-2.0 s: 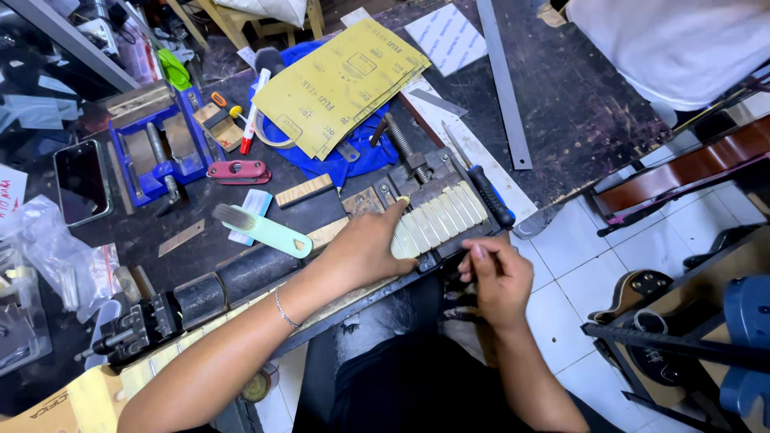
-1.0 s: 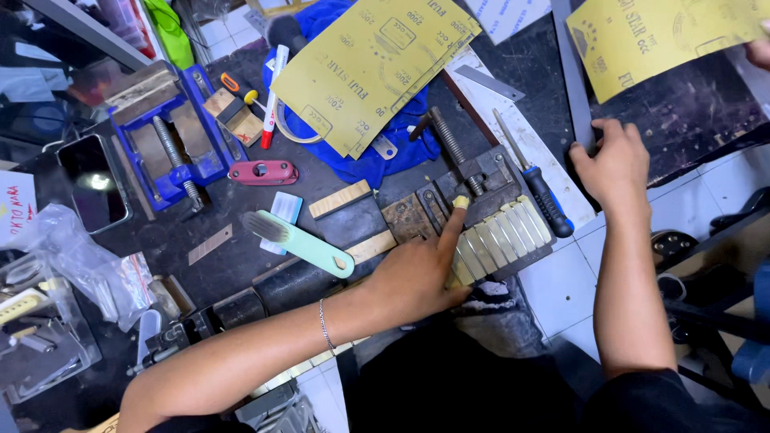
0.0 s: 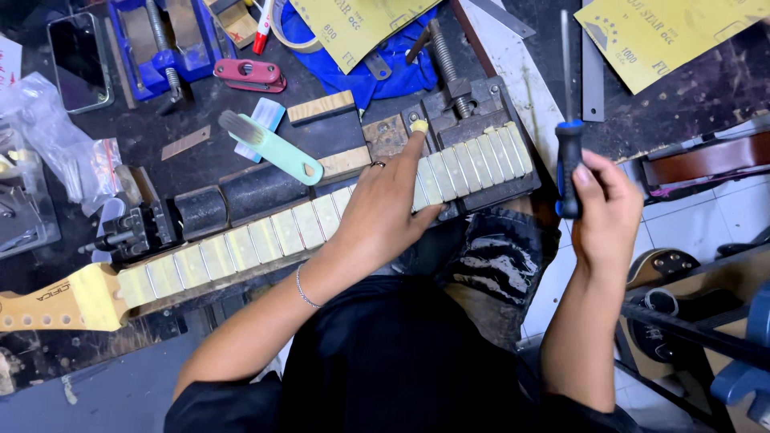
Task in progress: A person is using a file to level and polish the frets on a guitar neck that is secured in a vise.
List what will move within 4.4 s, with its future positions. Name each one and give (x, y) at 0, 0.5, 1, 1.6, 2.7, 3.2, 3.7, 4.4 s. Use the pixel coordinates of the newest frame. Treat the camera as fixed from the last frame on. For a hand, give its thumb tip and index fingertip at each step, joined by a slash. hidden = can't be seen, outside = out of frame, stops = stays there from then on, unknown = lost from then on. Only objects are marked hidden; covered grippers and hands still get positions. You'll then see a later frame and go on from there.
metal file with black and blue handle: (569, 126) (481, 208) (437, 265) (357, 371) (290, 325) (747, 156) outside (428, 73)
left hand: (435, 211)/(418, 136) (442, 210)/(427, 144) (447, 209)/(429, 147) (446, 209)/(429, 146) (451, 207)/(439, 152) (454, 209)/(441, 159) (445, 210)/(433, 157) (446, 209)/(435, 157)
right hand: (582, 170)/(573, 155) (507, 330)/(502, 205) (431, 369)/(393, 340) outside/(329, 382) (329, 346)/(303, 345) (649, 186)/(706, 163) (510, 52)/outside (449, 104)/(432, 68)

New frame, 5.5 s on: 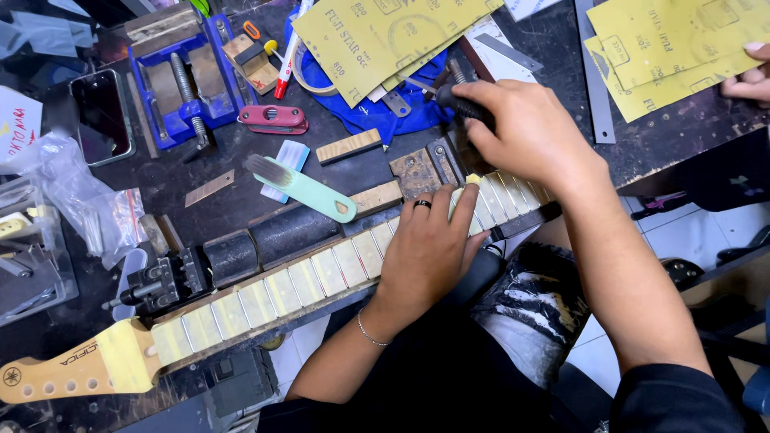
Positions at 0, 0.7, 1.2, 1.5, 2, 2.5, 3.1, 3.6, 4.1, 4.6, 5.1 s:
metal file with black and blue handle: (443, 95) (432, 101) (420, 82) (419, 72) (426, 61) (435, 83) (522, 202) (531, 252) (524, 269) (536, 286) (519, 303)
yellow Fuji Star sandpaper sheets: (385, 34) (385, 34) (381, 19) (370, 12) (362, 10) (372, 13) (376, 53) (376, 53) (376, 53) hidden hidden
left hand: (486, 237)/(472, 185) (487, 232)/(472, 183) (486, 235)/(472, 186) (485, 237)/(473, 186) (486, 236)/(472, 187) (486, 237)/(473, 187) (485, 235)/(469, 188) (479, 239)/(455, 169) (485, 237)/(454, 173) (473, 240)/(454, 205) (429, 242)/(473, 231)
right hand: (473, 121)/(455, 87) (460, 130)/(444, 101) (451, 118)/(434, 79) (448, 109)/(435, 68) (454, 99)/(444, 59) (465, 121)/(454, 80) (552, 252)/(554, 213) (549, 306)/(553, 263) (540, 324)/(539, 273) (566, 338)/(553, 285) (542, 363)/(538, 310)

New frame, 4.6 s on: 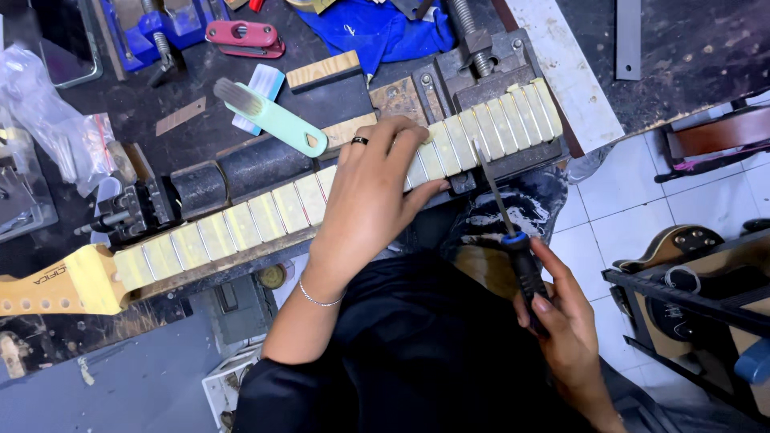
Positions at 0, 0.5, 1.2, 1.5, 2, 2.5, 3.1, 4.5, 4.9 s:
metal file with black and blue handle: (514, 238) (496, 255) (499, 261) (492, 225) (489, 219) (485, 219) (504, 264) (472, 179) (480, 183)
left hand: (444, 181)/(423, 139) (397, 182)/(446, 172) (392, 177)/(446, 170) (392, 182)/(447, 173) (401, 182)/(447, 175) (396, 176)/(445, 169) (401, 177)/(444, 168) (423, 169)/(436, 142) (421, 171)/(437, 139)
right hand: (536, 294)/(534, 239) (510, 318)/(515, 263) (512, 320)/(519, 272) (517, 281)/(515, 230) (511, 276)/(510, 227) (503, 282)/(507, 230) (516, 322)/(524, 275) (508, 231)/(495, 189) (515, 235)/(501, 194)

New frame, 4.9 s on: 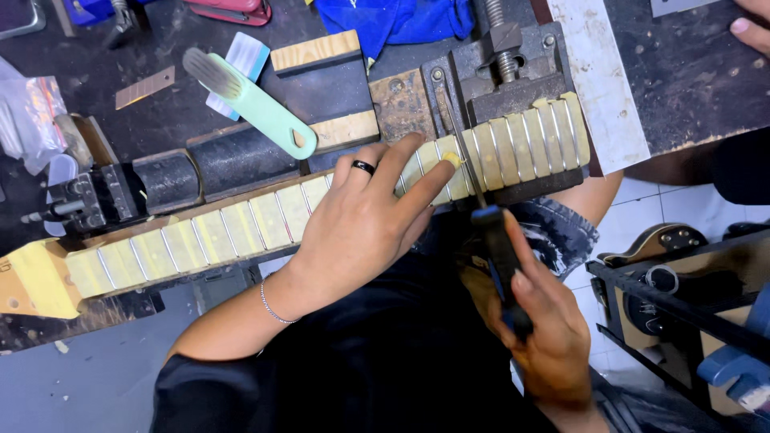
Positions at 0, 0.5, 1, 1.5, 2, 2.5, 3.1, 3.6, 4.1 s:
metal file with black and blue handle: (486, 213) (501, 252) (496, 255) (491, 296) (479, 237) (488, 274) (480, 236) (483, 249) (485, 265)
left hand: (421, 198)/(443, 168) (416, 199)/(444, 180) (432, 206)/(430, 173) (408, 204)/(448, 204) (408, 206)/(449, 197) (423, 204)/(448, 188) (422, 203)/(447, 184) stops
right hand: (520, 281)/(507, 224) (535, 313)/(521, 253) (519, 321)/(520, 262) (488, 346)/(499, 312) (481, 312)/(498, 269) (487, 336)/(504, 294) (483, 308)/(497, 259) (484, 321)/(501, 270) (483, 326)/(501, 276)

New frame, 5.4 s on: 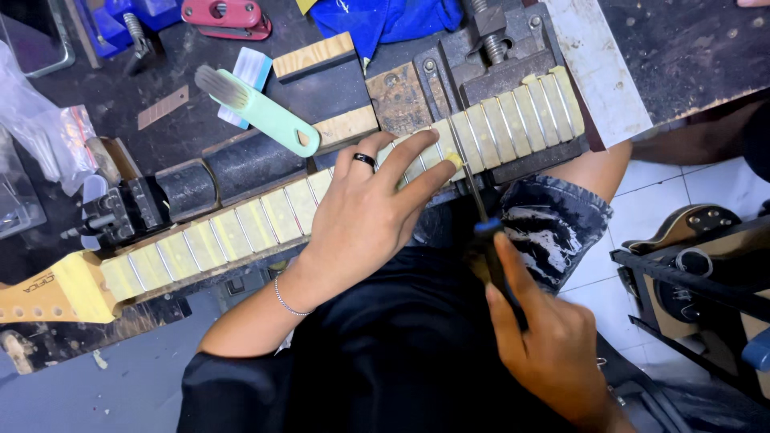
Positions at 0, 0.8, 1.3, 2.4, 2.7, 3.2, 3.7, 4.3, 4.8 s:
metal file with black and blue handle: (486, 225) (486, 220) (509, 232) (509, 258) (493, 240) (499, 244) (498, 241) (646, 183) (510, 268)
left hand: (419, 186)/(444, 166) (425, 183)/(450, 176) (414, 184)/(449, 178) (412, 188)/(454, 179) (418, 189)/(453, 181) (422, 186)/(455, 173) (422, 188)/(455, 170) (429, 185)/(447, 168) (408, 183)/(458, 175)
right hand: (495, 294)/(506, 246) (496, 292)/(507, 243) (519, 304)/(531, 251) (530, 318)/(529, 265) (512, 303)/(517, 249) (534, 298)/(520, 247) (538, 298)/(522, 247) (655, 270)/(665, 208) (536, 324)/(532, 276)

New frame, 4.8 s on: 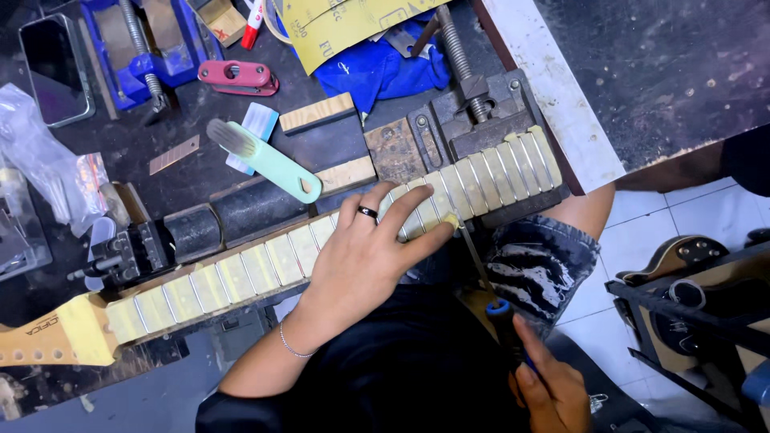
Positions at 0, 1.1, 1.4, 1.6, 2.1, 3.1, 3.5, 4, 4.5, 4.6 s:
metal file with black and blue handle: (498, 308) (500, 314) (497, 289) (494, 304) (484, 279) (478, 251) (479, 252) (478, 239) (491, 258) (498, 281)
left hand: (399, 232)/(444, 226) (403, 231)/(443, 227) (409, 233)/(445, 227) (408, 232)/(445, 228) (407, 229)/(443, 224) (403, 237)/(443, 215) (408, 237)/(441, 213) (409, 237)/(442, 211) (423, 230)/(441, 206) (424, 230)/(438, 205)
right hand: (525, 364)/(519, 316) (522, 371)/(520, 320) (528, 345)/(518, 295) (515, 361)/(515, 311) (515, 334)/(505, 282) (503, 317)/(499, 260) (503, 320)/(500, 264) (507, 304)/(503, 248) (532, 307)/(510, 260) (540, 323)/(515, 276)

